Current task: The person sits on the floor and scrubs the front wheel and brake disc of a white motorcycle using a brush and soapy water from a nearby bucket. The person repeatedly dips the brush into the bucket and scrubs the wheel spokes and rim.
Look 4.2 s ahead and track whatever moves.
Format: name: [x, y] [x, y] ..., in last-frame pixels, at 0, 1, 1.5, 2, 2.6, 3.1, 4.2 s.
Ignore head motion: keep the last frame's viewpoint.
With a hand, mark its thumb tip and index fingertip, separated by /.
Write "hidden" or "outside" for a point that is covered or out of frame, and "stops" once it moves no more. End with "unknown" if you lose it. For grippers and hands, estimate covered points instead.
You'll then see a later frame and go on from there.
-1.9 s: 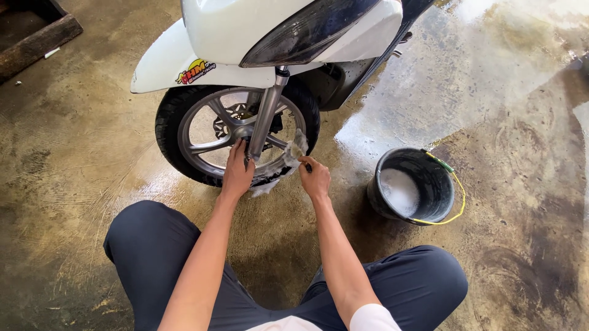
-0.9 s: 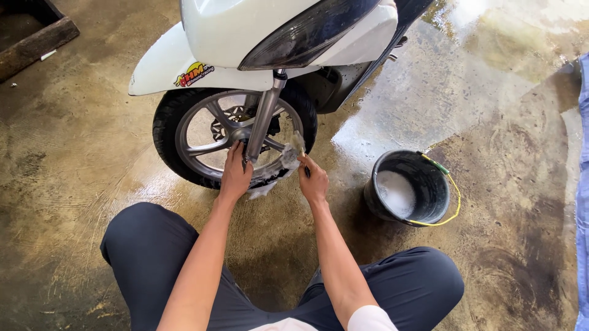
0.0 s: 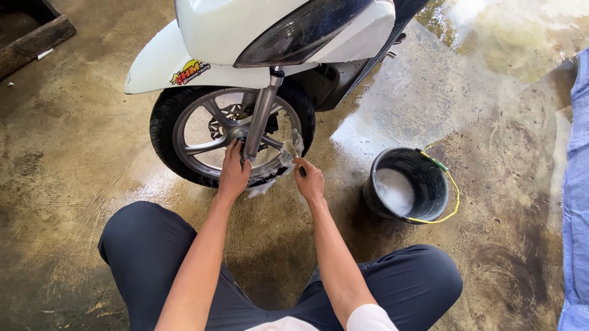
right hand: [296, 168]/[292, 163] [293, 168]/[289, 164] [291, 169]/[289, 163] [297, 158]/[298, 153] [305, 160]/[303, 152] [294, 163]/[296, 156] [297, 166]/[290, 162]

